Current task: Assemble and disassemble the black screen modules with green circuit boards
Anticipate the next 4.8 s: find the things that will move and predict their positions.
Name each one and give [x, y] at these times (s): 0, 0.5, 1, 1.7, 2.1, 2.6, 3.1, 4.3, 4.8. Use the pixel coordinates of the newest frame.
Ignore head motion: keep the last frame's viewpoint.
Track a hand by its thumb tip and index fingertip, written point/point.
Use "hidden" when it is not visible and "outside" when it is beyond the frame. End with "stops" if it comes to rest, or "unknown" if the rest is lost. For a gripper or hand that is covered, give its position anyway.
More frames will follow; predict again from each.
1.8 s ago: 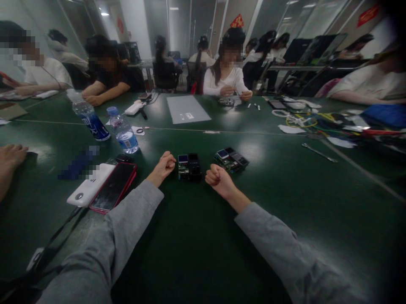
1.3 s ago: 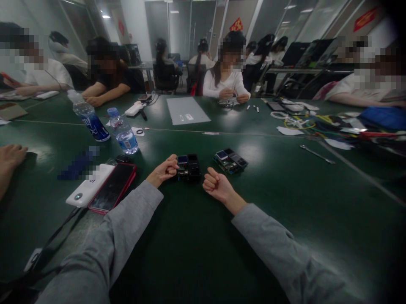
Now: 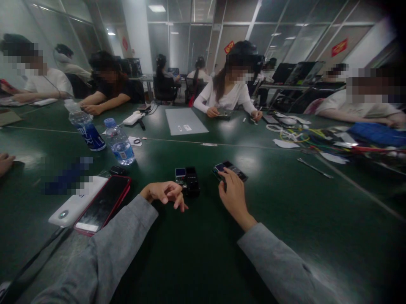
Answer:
green circuit board with small screen: [221, 172] [215, 174] [212, 173] [210, 174] [211, 174] [212, 178] [212, 178] [232, 201] [289, 216]
left hand: [167, 203]/[168, 195] [172, 203]/[179, 199] [188, 210]/[207, 196] [189, 203]/[205, 194] [194, 202]/[201, 208] [220, 223]/[207, 224] [217, 215]/[205, 221] stops
right hand: [223, 183]/[219, 173] [216, 184]/[211, 176] [212, 185]/[207, 178] [213, 187]/[207, 179] [212, 187]/[208, 178] [228, 181]/[230, 189] [233, 174]/[235, 172] [240, 218]/[235, 197] unknown

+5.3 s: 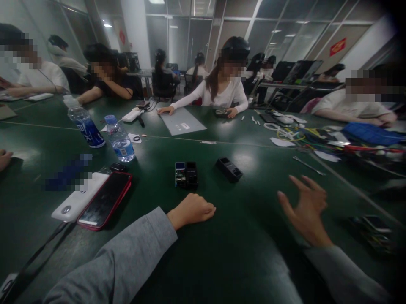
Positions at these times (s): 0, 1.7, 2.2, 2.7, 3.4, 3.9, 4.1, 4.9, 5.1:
black screen module: [229, 169] hidden hidden [314, 204] [201, 172] stops

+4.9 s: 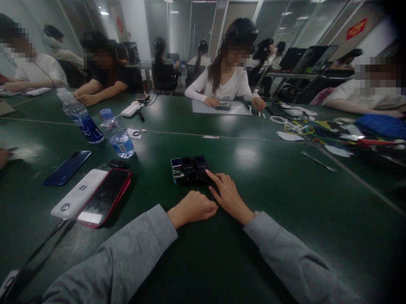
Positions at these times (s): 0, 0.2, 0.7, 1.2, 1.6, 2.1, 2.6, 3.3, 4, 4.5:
left hand: [216, 208]/[209, 211] [216, 208]/[209, 210] [216, 208]/[209, 211] [178, 162]/[177, 171] [173, 156]/[177, 155] [181, 160]/[182, 158] [181, 161]/[182, 159] [175, 156]/[182, 161] stops

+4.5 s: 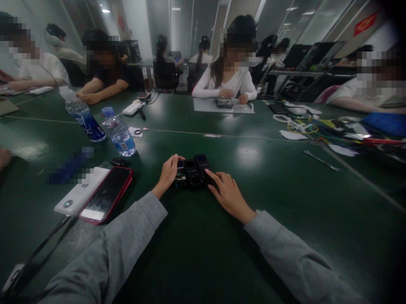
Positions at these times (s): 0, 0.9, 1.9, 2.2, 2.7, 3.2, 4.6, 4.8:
green circuit board with small screen: [181, 172] [181, 173] [183, 184] [178, 186] [238, 223] [342, 219] [345, 222] [345, 222]
black screen module: [192, 172] [192, 172] [203, 170] [203, 173] [203, 173] [203, 173] hidden hidden
black screen module: [204, 168] [211, 161] stops
left hand: [177, 155]/[184, 160] [176, 155]/[184, 161] [173, 161]/[182, 167] [163, 158]/[176, 164] [172, 162]/[181, 170] [176, 163]/[182, 172] [178, 165]/[183, 174] [179, 165]/[184, 175]
right hand: [211, 186]/[208, 170] [208, 181]/[208, 165] [201, 186]/[203, 173] [175, 205]/[172, 190] [255, 241]/[242, 222] [339, 228]/[340, 205] unknown

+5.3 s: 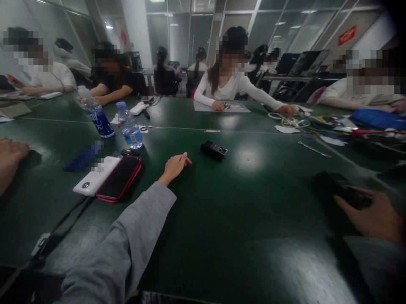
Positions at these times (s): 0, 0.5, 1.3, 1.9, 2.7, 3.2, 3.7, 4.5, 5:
black screen module: hidden [324, 186] [199, 163] stops
left hand: [186, 153]/[190, 163] [186, 153]/[190, 164] [186, 152]/[188, 159] [190, 153]/[191, 157] [192, 155]/[191, 159] [192, 155]/[190, 161] [192, 155]/[191, 160] [196, 161]/[192, 155] [193, 158]/[191, 152]

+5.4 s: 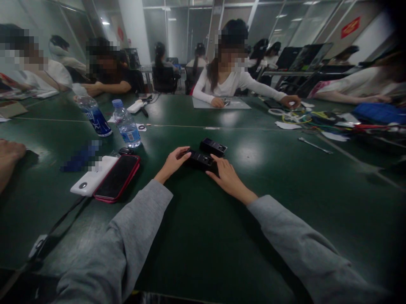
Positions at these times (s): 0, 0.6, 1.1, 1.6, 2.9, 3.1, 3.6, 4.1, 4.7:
left hand: [190, 154]/[190, 148] [193, 159]/[191, 147] [194, 161]/[191, 148] [195, 164]/[192, 151] [195, 162]/[192, 150] [192, 157]/[192, 150] [192, 159]/[192, 150] [192, 160]/[191, 151] [194, 163]/[193, 152]

